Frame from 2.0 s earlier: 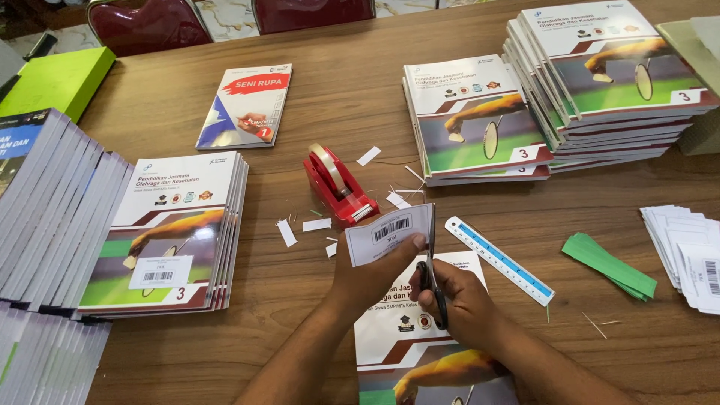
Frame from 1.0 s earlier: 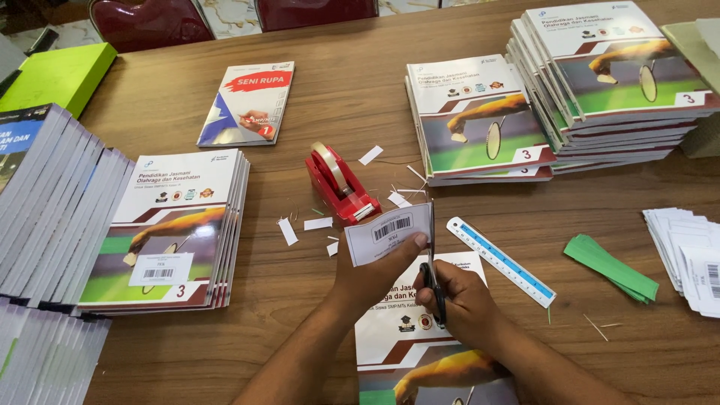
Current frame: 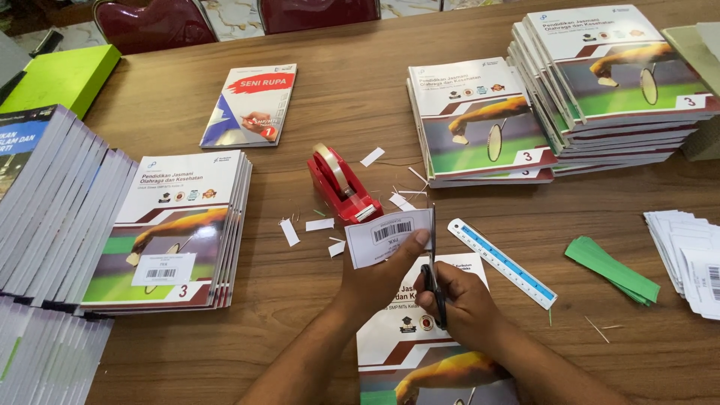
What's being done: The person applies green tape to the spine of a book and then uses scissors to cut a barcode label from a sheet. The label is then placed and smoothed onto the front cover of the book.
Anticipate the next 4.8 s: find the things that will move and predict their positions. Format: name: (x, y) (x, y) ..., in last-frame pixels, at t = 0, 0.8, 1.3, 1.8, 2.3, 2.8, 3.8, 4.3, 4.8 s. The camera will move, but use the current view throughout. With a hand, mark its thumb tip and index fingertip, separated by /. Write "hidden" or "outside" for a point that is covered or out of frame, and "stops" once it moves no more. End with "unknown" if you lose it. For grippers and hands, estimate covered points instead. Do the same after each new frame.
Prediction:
white barcode label: (389, 236) (393, 241) (392, 241) (396, 246) (400, 250) (398, 249) (387, 230) stops
left hand: (421, 236)/(420, 242) (424, 243)/(424, 249) (423, 242)/(420, 252) (427, 243)/(421, 261) (431, 250)/(425, 266) (428, 248)/(422, 263) (415, 241)/(412, 240) (419, 242)/(413, 242) (419, 242)/(418, 236)
right hand: (418, 296)/(419, 296) (421, 296)/(422, 296) (421, 293)/(423, 295) (424, 295)/(422, 293) (432, 293)/(421, 292) (429, 295)/(427, 297) stops

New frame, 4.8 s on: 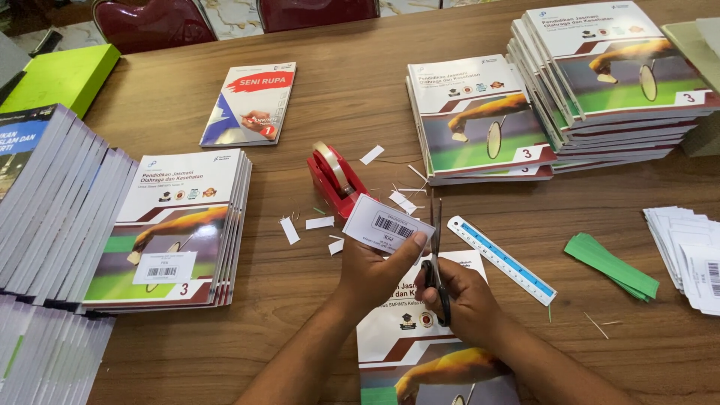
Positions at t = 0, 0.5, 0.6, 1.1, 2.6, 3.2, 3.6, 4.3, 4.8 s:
white barcode label: (388, 227) (389, 227) (389, 226) (386, 218) (393, 199) (394, 200) (393, 200) (383, 203) (388, 216)
left hand: (418, 239)/(417, 233) (417, 239)/(416, 233) (418, 239)/(416, 236) (413, 238)/(413, 236) (404, 231)/(406, 228) (406, 232)/(408, 224) (406, 231)/(408, 224) (396, 229)/(398, 234) (399, 225)/(399, 228)
right hand: (425, 292)/(420, 292) (425, 292)/(420, 292) (424, 293)/(419, 290) (422, 294)/(421, 293) (415, 300)/(418, 298) (415, 296)/(420, 299) (417, 296)/(420, 298) (413, 299)/(421, 302) (412, 303)/(417, 299)

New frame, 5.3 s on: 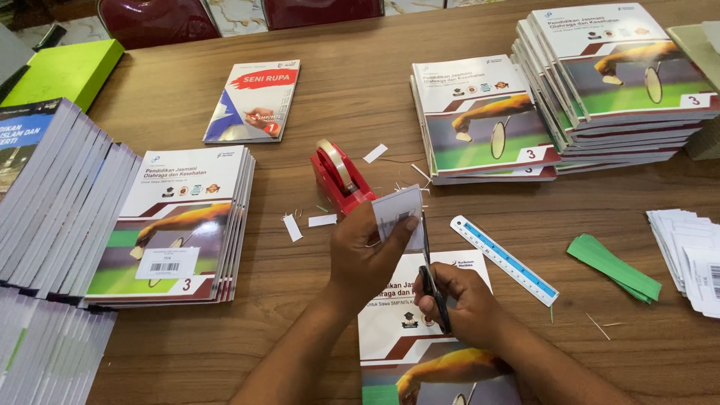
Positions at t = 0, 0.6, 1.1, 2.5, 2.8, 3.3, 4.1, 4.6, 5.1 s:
white barcode label: (399, 218) (400, 217) (397, 215) (396, 216) (396, 216) (405, 226) (409, 230) (408, 232) (412, 236)
left hand: (409, 222)/(406, 221) (412, 226)/(410, 230) (410, 227)/(411, 228) (407, 225)/(408, 234) (404, 225)/(403, 228) (414, 226)/(408, 237) (416, 230)/(416, 233) (415, 230)/(409, 240) (422, 235)/(419, 241)

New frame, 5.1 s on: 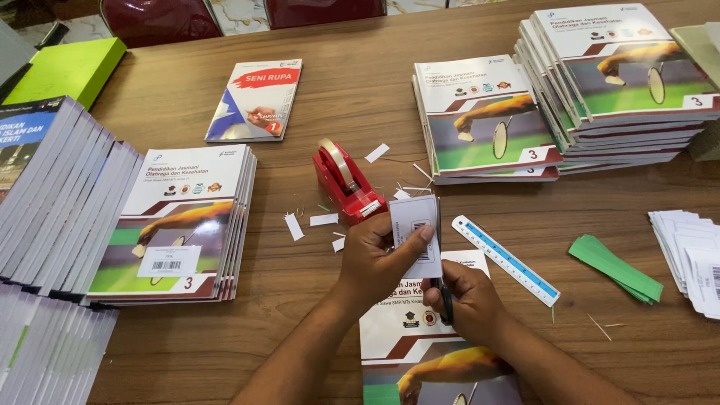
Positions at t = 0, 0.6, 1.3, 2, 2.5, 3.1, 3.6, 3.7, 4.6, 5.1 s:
white barcode label: (415, 235) (412, 236) (415, 246) (421, 253) (423, 253) (416, 258) (413, 258) (411, 256) (401, 220) (399, 223)
left hand: (425, 234)/(423, 241) (424, 240)/(419, 239) (422, 231)/(419, 240) (430, 242)/(424, 249) (433, 243)/(424, 251) (428, 244)/(417, 250) (429, 261)/(420, 249) (425, 268)/(419, 244) (408, 241)/(391, 181) (416, 228)/(406, 212)

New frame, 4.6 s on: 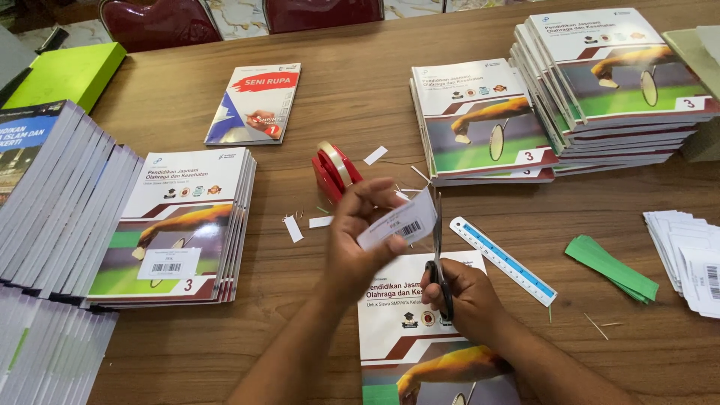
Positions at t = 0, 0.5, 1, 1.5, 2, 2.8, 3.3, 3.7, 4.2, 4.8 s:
black-handled scissors: (438, 262) (434, 270) (435, 271) (435, 272) (432, 273) (430, 273) (431, 273) (434, 268) (458, 242) (473, 238)
white barcode label: (399, 223) (397, 225) (402, 229) (401, 229) (394, 226) (390, 226) (389, 227) (389, 227) (399, 240) (409, 309)
left hand: (406, 243)/(389, 184) (414, 230)/(404, 215) (423, 239)/(407, 219) (423, 239)/(410, 224) (416, 239)/(407, 203) (409, 242)/(401, 202) (410, 242)/(402, 205) (409, 242)/(401, 207) (401, 236)/(417, 217) (398, 321)/(387, 290)
right hand: (425, 287)/(426, 289) (422, 294)/(424, 294) (424, 295)/(423, 292) (424, 295)/(423, 292) (420, 299)/(423, 299) (418, 301)/(425, 302) (418, 298)/(426, 303) (422, 291)/(428, 300) (451, 267)/(433, 244) (453, 283)/(458, 265)

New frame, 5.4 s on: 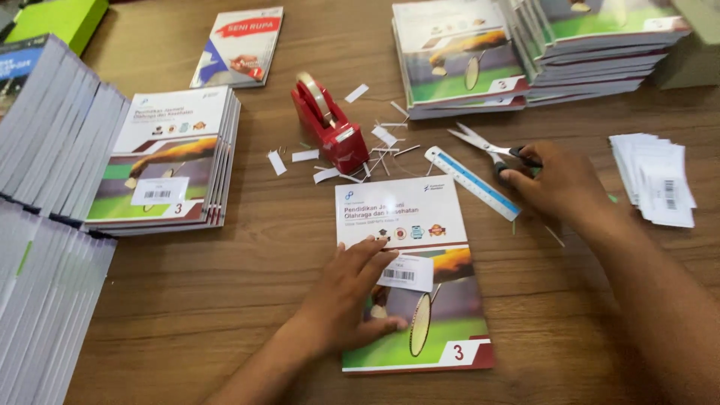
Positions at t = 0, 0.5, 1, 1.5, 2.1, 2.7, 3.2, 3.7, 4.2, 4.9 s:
white barcode label: (405, 272) (397, 270) (394, 268) (400, 290) (404, 296) (406, 302) stops
sports textbook with badminton cover: (407, 267) (412, 271) (403, 254) stops
left hand: (404, 326)/(394, 254) (375, 339)/(364, 247) (372, 327)/(357, 229) (388, 330)/(378, 253) (385, 313)/(375, 273) (381, 314)/(375, 276) (378, 332)/(373, 246) (355, 278)/(345, 232) (355, 288)/(351, 250) (352, 292)/(349, 255)
right hand: (510, 177)/(525, 158) (497, 168)/(513, 157) (410, 287)/(403, 262) (427, 323)/(413, 261) (425, 320)/(415, 279) (424, 326)/(415, 283) (430, 335)/(414, 263) (450, 263)/(444, 237) (378, 132)/(379, 125) (339, 128)/(339, 108)

